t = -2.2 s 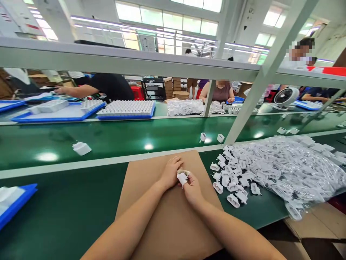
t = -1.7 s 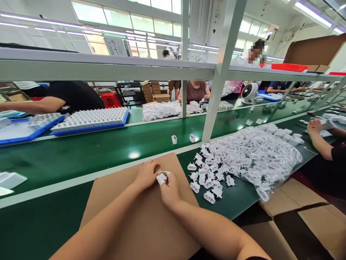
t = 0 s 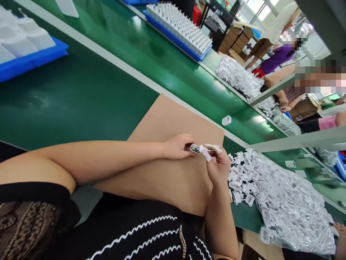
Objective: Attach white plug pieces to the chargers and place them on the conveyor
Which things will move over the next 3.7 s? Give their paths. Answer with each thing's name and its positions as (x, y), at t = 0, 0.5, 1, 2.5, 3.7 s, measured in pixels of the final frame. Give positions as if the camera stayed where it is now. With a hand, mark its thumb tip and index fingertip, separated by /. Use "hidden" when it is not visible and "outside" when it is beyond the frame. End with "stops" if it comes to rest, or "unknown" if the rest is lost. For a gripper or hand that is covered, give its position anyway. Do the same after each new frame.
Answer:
white charger body: (195, 149) (185, 146) hidden (131, 50) (131, 50)
white plug piece: (205, 152) (180, 146) hidden (133, 51) (133, 51)
white charger body: (227, 121) (227, 121) (227, 121) (190, 145) (187, 148)
white plug piece: hidden hidden hidden (209, 158) (189, 148)
right hand: (204, 152)/(204, 146) (201, 151)/(194, 146) (217, 151)/(225, 142) (203, 150)/(206, 145) (198, 151)/(193, 149)

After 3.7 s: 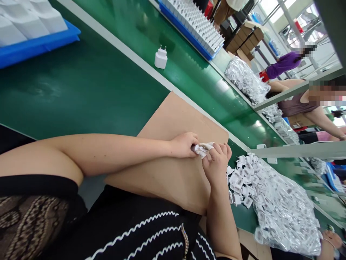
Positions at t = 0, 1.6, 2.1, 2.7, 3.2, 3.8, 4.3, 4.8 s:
white charger body: (197, 149) (227, 175) (220, 132) (214, 94) (168, 43) stops
white plug piece: (202, 151) (216, 162) (209, 121) (202, 83) outside stops
white charger body: hidden (319, 176) (319, 176) (319, 176) (319, 176) (259, 172) (223, 161) (213, 154)
white plug piece: hidden hidden hidden (209, 153) (208, 159) (231, 157) (223, 157) (213, 155)
right hand: (207, 153)/(202, 150) (231, 209)/(231, 198) (236, 177)/(230, 168) (210, 157)/(209, 149) (208, 162)/(208, 156) (238, 157)/(232, 153) (222, 157)/(225, 150) (214, 155)/(210, 148)

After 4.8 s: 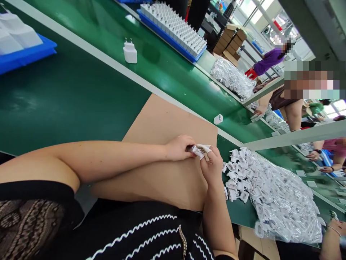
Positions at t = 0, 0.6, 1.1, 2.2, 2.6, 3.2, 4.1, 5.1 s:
white charger body: (195, 149) (195, 150) (219, 132) (215, 158) (206, 131) (184, 106) (132, 47) (132, 47)
white plug piece: (201, 152) (197, 150) (219, 129) (220, 160) (206, 127) (186, 102) (130, 31) (130, 31)
white charger body: (218, 119) (218, 119) (218, 119) (218, 119) (218, 119) (218, 119) (190, 147) (191, 151)
white plug piece: hidden hidden hidden hidden (215, 157) (216, 151) (210, 152) (199, 155)
left hand: (197, 156)/(196, 152) (196, 156)/(194, 153) (200, 131)/(197, 124) (196, 153)/(198, 145) (193, 125)/(193, 119) (171, 94)/(179, 81) (199, 163)/(198, 153) (198, 161)/(191, 155)
right hand: (202, 152)/(197, 146) (202, 153)/(195, 149) (221, 161)/(225, 152) (203, 151)/(199, 145) (206, 153)/(214, 144) (216, 153)/(218, 144) (209, 153)/(209, 147) (203, 160)/(196, 151)

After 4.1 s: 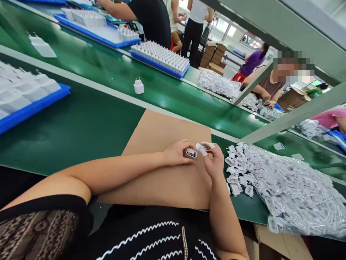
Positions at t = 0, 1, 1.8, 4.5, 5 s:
white charger body: (191, 153) (183, 146) (198, 140) hidden hidden
white plug piece: (202, 149) (190, 150) (195, 137) hidden hidden
left hand: (195, 161)/(193, 152) (193, 159)/(186, 155) (194, 142)/(191, 136) unknown
right hand: (201, 150)/(200, 144) (198, 157)/(190, 150) (238, 180)/(237, 174) (192, 154)/(194, 149) (192, 154)/(194, 149)

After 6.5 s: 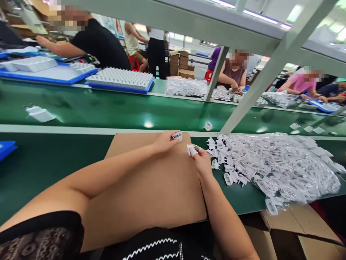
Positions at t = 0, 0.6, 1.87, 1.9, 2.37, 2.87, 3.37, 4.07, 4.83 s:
white charger body: (177, 135) (162, 162) (149, 123) (147, 122) (132, 120) stops
white plug piece: (191, 150) (186, 161) (149, 121) (148, 121) (128, 114) stops
white charger body: (208, 126) (208, 126) (208, 126) (208, 126) (208, 126) (162, 134) (178, 159) (180, 159) (177, 160)
white plug piece: hidden hidden hidden hidden (191, 155) (185, 161) (161, 158) (130, 167) (123, 164)
left hand: (179, 139)/(182, 135) (169, 166)/(168, 163) (155, 125)/(150, 127) (154, 123)/(149, 126) (170, 132)/(180, 122) (171, 140)/(169, 137) (167, 167)/(167, 161) (165, 166)/(165, 165) (166, 166)/(163, 167)
right hand: (188, 147)/(188, 146) (170, 160)/(164, 156) (208, 155)/(208, 152) (209, 155)/(208, 152) (183, 156)/(188, 149) (179, 165)/(180, 162) (177, 158)/(179, 153) (170, 161)/(161, 157) (172, 160)/(162, 156)

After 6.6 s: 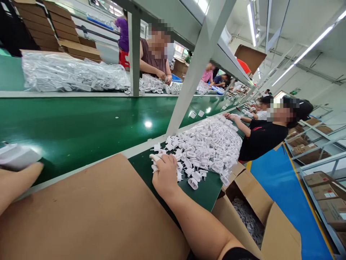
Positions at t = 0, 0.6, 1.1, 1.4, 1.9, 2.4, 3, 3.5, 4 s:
white charger body: (192, 114) (192, 114) (192, 114) (192, 114) (192, 114) (192, 114) (142, 124) outside hidden
white plug piece: hidden (122, 194) (127, 200) (125, 201) (119, 210) (114, 220) (119, 220) (127, 188) (114, 204)
right hand: (157, 168)/(149, 156) (123, 187)/(121, 188) (104, 223)/(123, 188) (100, 224)/(120, 191) (112, 223)/(103, 207) (112, 227)/(106, 227) (118, 221)/(113, 222) (121, 193)/(120, 184) (111, 210)/(114, 196)

